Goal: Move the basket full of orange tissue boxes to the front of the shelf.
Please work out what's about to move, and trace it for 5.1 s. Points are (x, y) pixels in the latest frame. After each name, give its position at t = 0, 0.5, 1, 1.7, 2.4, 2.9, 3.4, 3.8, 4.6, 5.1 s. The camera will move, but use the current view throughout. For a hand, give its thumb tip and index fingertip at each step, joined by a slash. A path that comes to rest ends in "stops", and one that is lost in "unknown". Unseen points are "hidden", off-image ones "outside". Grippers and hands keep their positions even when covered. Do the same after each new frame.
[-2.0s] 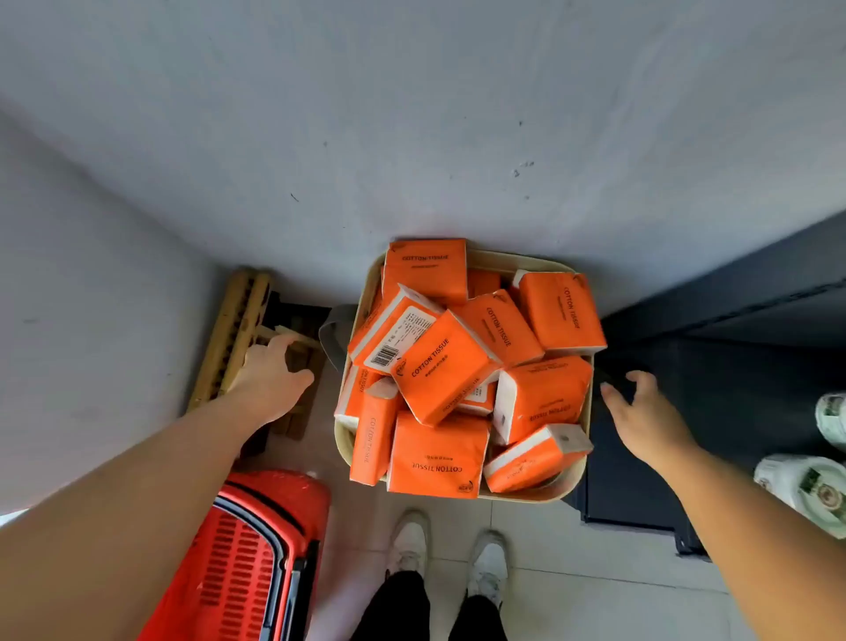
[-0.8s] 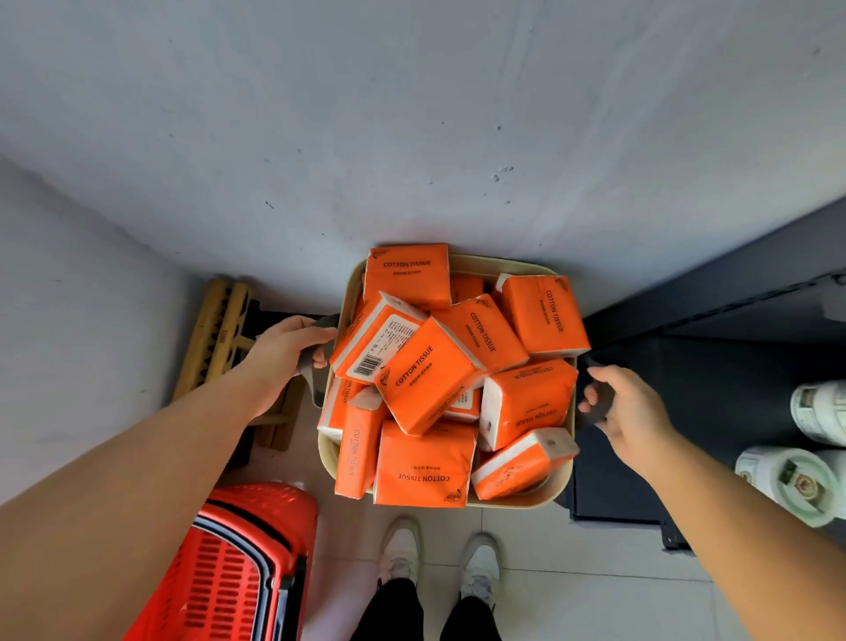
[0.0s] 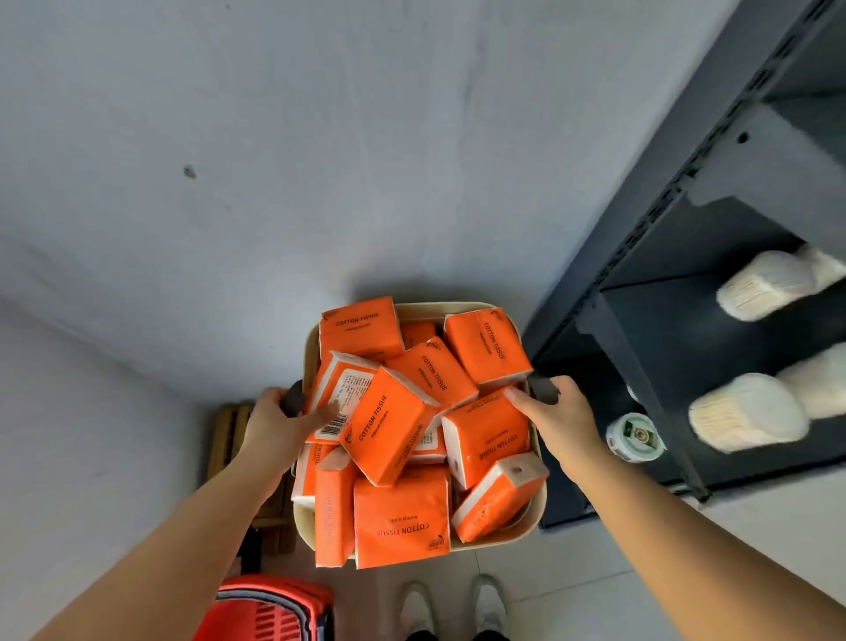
beige basket with dark handles: (419, 427) (485, 532) outside outside outside outside outside outside outside outside
orange tissue pack: (389, 426) (455, 508) outside outside outside outside outside outside outside outside
orange tissue pack: (486, 435) (576, 551) outside outside outside outside outside outside outside outside
orange tissue pack: (436, 373) (520, 449) (651, 570) outside outside hidden hidden hidden outside outside
orange tissue pack: (488, 346) (585, 429) (730, 537) outside outside hidden hidden hidden outside outside
orange tissue pack: (341, 399) (402, 464) (519, 628) outside outside hidden hidden hidden outside outside
orange tissue pack: (361, 329) (439, 384) (551, 501) outside outside hidden hidden hidden outside outside
left hand: (342, 406)/(305, 396) (403, 468)/(360, 451) (517, 589)/(461, 593) outside outside unknown
right hand: (507, 389)/(530, 387) (605, 509)/(638, 500) outside outside unknown

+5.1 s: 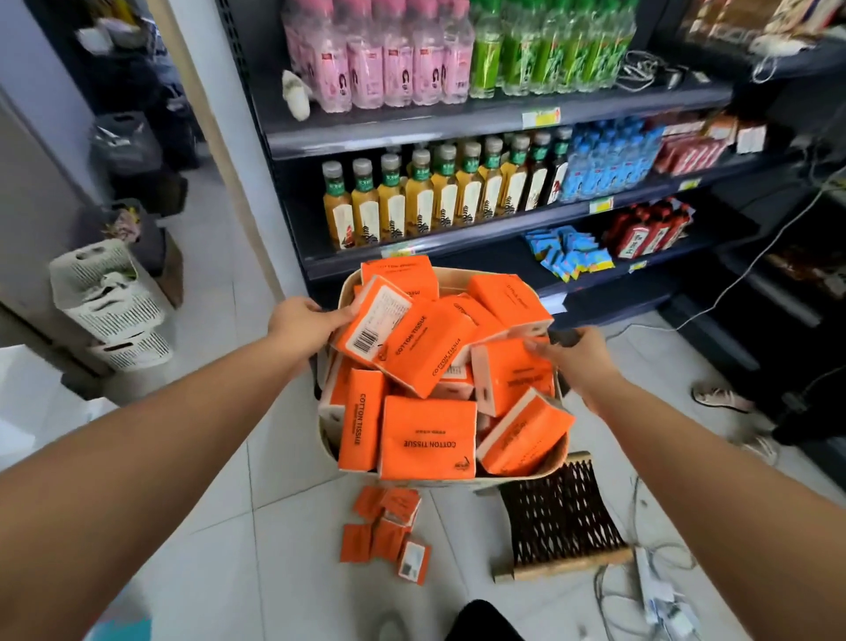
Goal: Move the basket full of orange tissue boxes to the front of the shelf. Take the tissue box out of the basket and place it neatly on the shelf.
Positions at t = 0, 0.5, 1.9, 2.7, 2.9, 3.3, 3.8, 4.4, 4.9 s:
beige basket with dark handles: (443, 377) (453, 323) (459, 298) (469, 286) (479, 285) (489, 297) (500, 310) (519, 338) (511, 372)
orange tissue pack: (426, 346) (440, 286) (436, 276) (452, 276) (462, 278) (477, 290) (487, 304) (511, 337) (505, 372)
orange tissue pack: (513, 373) (510, 306) (503, 280) (508, 274) (510, 269) (525, 286) (535, 308) (554, 338) (540, 374)
orange tissue pack: (473, 319) (476, 257) (470, 236) (481, 233) (486, 230) (496, 241) (505, 260) (524, 298) (517, 336)
orange tissue pack: (510, 303) (500, 255) (481, 233) (480, 232) (483, 233) (497, 246) (517, 266) (535, 300) (525, 335)
orange tissue pack: (373, 321) (393, 265) (394, 265) (420, 267) (434, 270) (450, 279) (460, 288) (488, 322) (486, 360)
orange tissue pack: (402, 276) (408, 241) (391, 237) (404, 246) (412, 254) (432, 264) (452, 271) (479, 305) (476, 342)
left hand: (362, 301)/(333, 314) (381, 251)/(358, 262) (379, 256)/(357, 273) (407, 261)/(392, 279) (419, 269)/(407, 287) (444, 270)/(432, 291) (448, 286)/(435, 299) (479, 328)/(466, 335) (478, 366)/(468, 375)
right hand: (524, 342)/(558, 335) (516, 279)/(534, 282) (504, 248)/(526, 239) (504, 249)/(516, 238) (507, 249)/(516, 238) (517, 265)/(523, 274) (538, 289)/(554, 284) (550, 319)/(568, 322) (535, 354)/(552, 353)

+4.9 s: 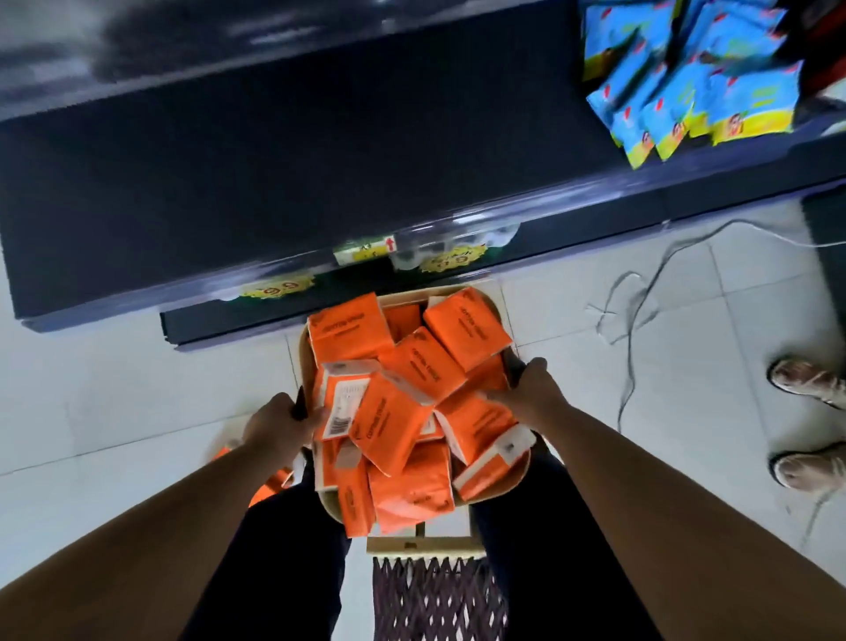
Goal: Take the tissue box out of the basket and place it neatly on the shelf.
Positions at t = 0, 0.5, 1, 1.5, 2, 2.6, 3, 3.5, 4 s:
beige basket with dark handles: (412, 407) (424, 375) (423, 389) stops
orange tissue pack: (390, 422) (406, 383) (405, 382) (404, 386) (407, 393) (408, 387) (400, 396) (404, 351) (397, 329)
orange tissue pack: (476, 419) (474, 377) (467, 381) (466, 389) (466, 389) (462, 384) (460, 386) (469, 405) (447, 371)
orange tissue pack: (424, 365) (428, 337) (427, 357) (425, 383) stops
orange tissue pack: (467, 326) (460, 308) (457, 319) stops
orange tissue pack: (344, 400) (365, 370) (368, 356) stops
orange tissue pack: (349, 329) (371, 314) (370, 319) stops
left hand: (330, 403)/(303, 422) (358, 378)/(337, 382) (362, 378)/(347, 383) (380, 385)/(368, 362) (412, 394)/(428, 362) (409, 379)/(436, 356) (393, 376)/(415, 373) (399, 364)/(390, 340) (397, 336)/(376, 315)
right hand: (470, 391)/(521, 371) (477, 348)/(498, 352) (468, 364)/(474, 357) (461, 415)/(460, 366) (487, 433)/(467, 367) (482, 412)/(464, 397) (491, 401)/(479, 391) (484, 394)/(489, 388) (464, 361)/(470, 351)

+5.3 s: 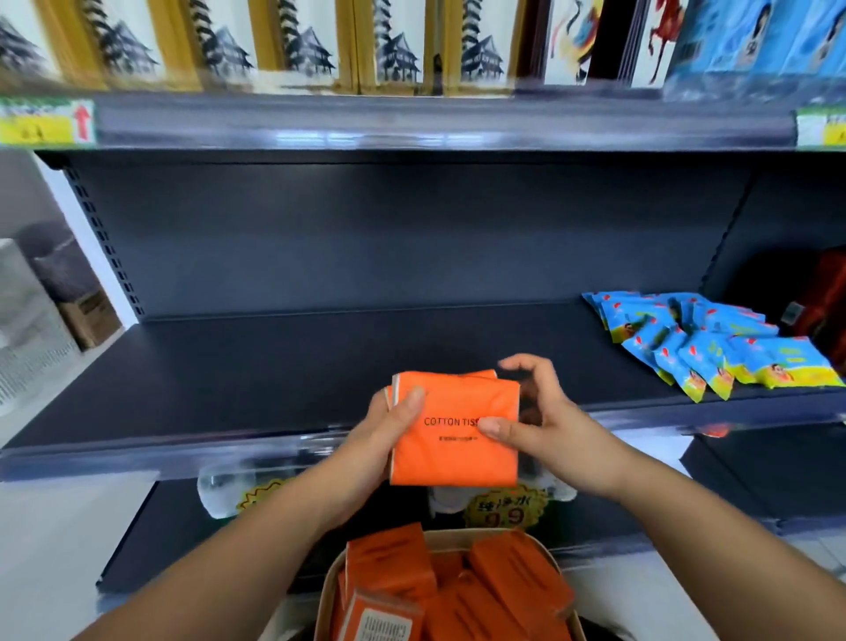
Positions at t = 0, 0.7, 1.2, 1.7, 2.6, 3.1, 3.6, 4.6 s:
orange tissue pack: (443, 397) (546, 328) (557, 304) (555, 283) stops
orange tissue pack: (455, 431) (553, 361) (561, 326) (555, 304) (559, 292) stops
orange tissue pack: (465, 612) (465, 612) (465, 612) (465, 612) (465, 612) (465, 612) (465, 612) (479, 639)
left hand: (430, 391)/(421, 388) (565, 367)/(519, 313) (575, 331)/(545, 301) (543, 321)/(534, 297) (575, 315)/(527, 290) (526, 334)/(500, 318) (456, 508)/(451, 486) (493, 640)/(483, 568)
right hand: (483, 427)/(497, 370) (580, 377)/(590, 296) (594, 322)/(597, 284) (579, 309)/(587, 287) (579, 302)/(599, 273) (589, 330)/(590, 300) (497, 534)/(482, 515) (521, 587)/(533, 548)

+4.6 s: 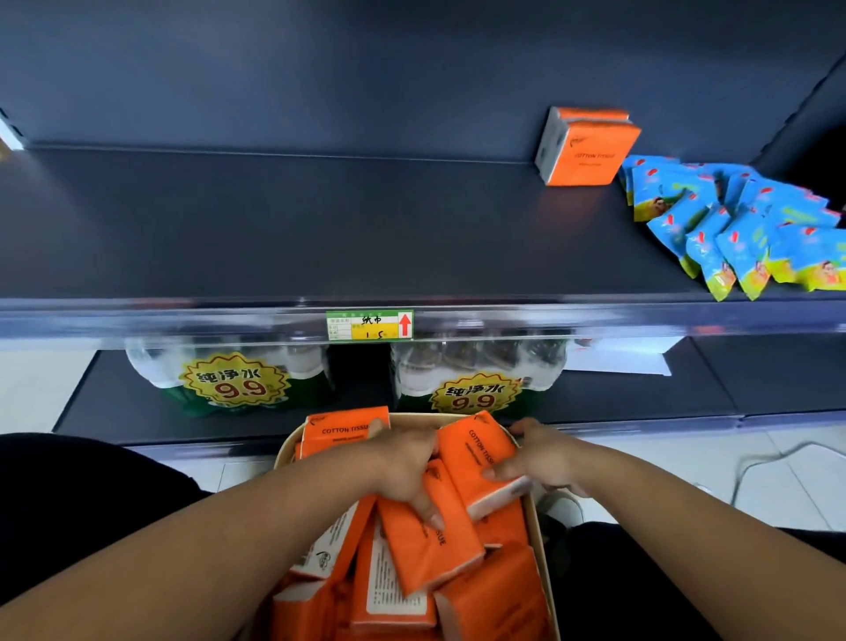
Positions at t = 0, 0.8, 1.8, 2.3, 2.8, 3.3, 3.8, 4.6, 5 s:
orange tissue pack: (430, 529) (429, 501) (470, 261) (580, 152) (598, 156) (594, 150) (607, 155) stops
orange tissue pack: (482, 463) (485, 432) (468, 336) (564, 210) (596, 197) (593, 190) (617, 181) stops
orange tissue pack: (330, 539) (330, 539) (330, 539) (330, 539) (330, 539) (330, 539) (330, 539) (330, 539) (309, 532)
left hand: (446, 524)/(445, 454) (444, 495)/(455, 458) (435, 276)/(459, 252) (534, 233)/(524, 136) (585, 217)/(564, 149) (591, 205)/(565, 145) (515, 208)/(505, 153) (313, 437)/(313, 404) (324, 483)/(326, 459)
right hand: (481, 477)/(500, 437) (492, 444)/(497, 403) (505, 320)/(506, 280) (581, 205)/(618, 146) (638, 171)/(616, 131) (623, 168)/(607, 117) (562, 213)/(560, 134) (375, 450)/(356, 379) (380, 469)/(394, 442)

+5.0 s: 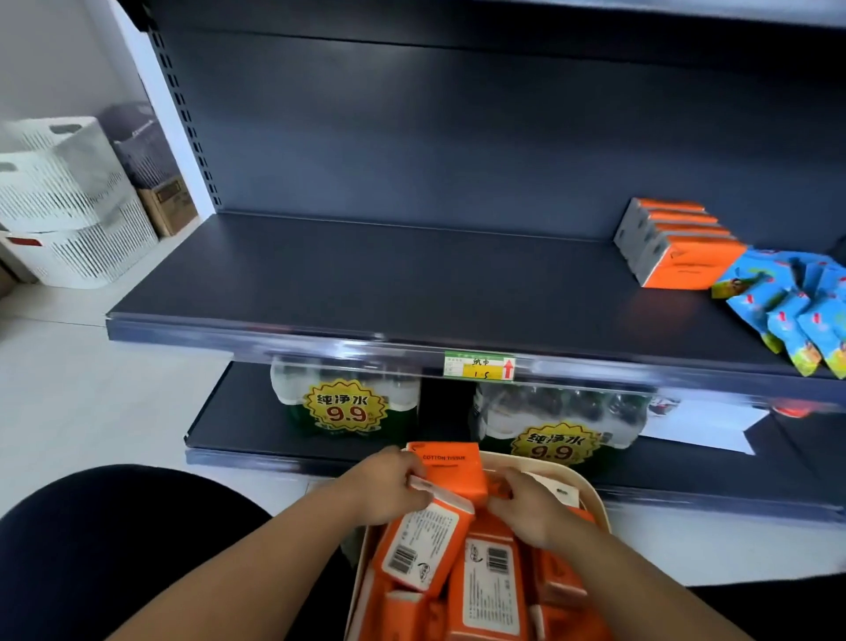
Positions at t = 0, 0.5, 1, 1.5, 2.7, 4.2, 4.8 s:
orange tissue pack: (424, 537) (427, 504) (493, 513) (464, 495) (523, 453) (718, 298) (728, 292)
orange tissue pack: (448, 470) (457, 460) (429, 478) (498, 506) (523, 404) (722, 258) (727, 257)
left hand: (431, 499)/(429, 480) (436, 479)/(424, 451) (534, 565)/(499, 494) (457, 548)/(451, 449) (523, 480)/(475, 377) (690, 318)/(662, 246) (694, 319)/(663, 232)
right hand: (477, 496)/(484, 476) (464, 484)/(464, 489) (485, 518)/(478, 504) (495, 545)/(491, 517) (542, 495)/(544, 379) (754, 299)/(741, 248) (767, 302)/(756, 235)

